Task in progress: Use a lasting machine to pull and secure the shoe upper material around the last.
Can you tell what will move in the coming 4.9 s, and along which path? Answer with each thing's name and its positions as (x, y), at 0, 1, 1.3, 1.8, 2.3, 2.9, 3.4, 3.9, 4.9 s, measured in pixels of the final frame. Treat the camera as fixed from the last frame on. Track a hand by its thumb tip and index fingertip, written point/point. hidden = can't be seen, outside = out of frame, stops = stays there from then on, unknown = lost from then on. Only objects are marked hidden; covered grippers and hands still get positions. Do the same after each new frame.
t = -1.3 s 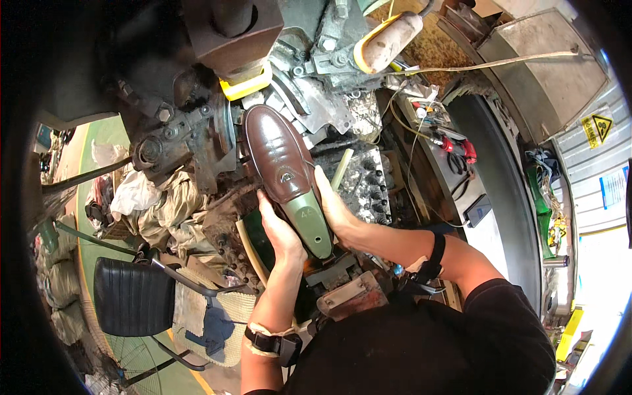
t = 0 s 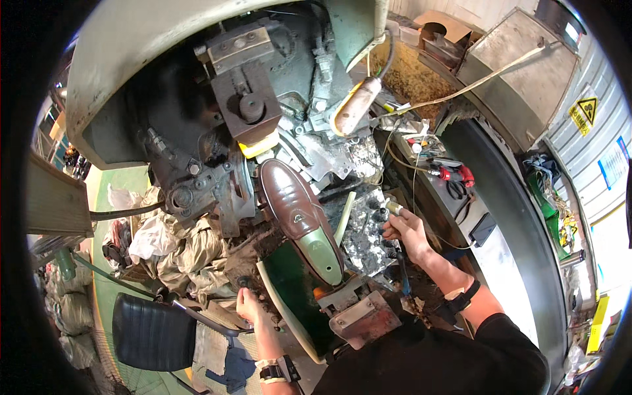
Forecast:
brown leather shoe on green last: (300, 217) (283, 211) (281, 212) (283, 214) (281, 208) (283, 214) (291, 227) (297, 214) (412, 284)
left hand: (250, 284)/(249, 284) (328, 241)/(277, 228) (327, 241)/(277, 228) (329, 241)/(278, 229) (329, 235)/(309, 204) (332, 245)/(309, 217) (330, 246)/(281, 227) (284, 270)/(272, 257) (450, 289)/(440, 257)
right hand: (394, 215)/(393, 210) (362, 242)/(362, 230) (362, 241)/(360, 226) (363, 240)/(362, 228) (364, 239)/(364, 231) (369, 237)/(368, 232) (369, 239)/(369, 233) (309, 267)/(333, 201) (422, 337)/(465, 299)

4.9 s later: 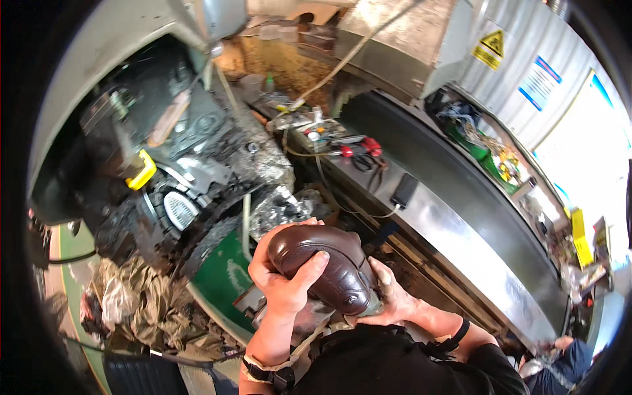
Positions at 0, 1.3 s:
brown leather shoe on green last: (326, 267) (527, 273)
left hand: (322, 256)/(298, 226) (375, 252)/(367, 246)
right hand: (359, 317)/(380, 265) (532, 279)/(532, 282)

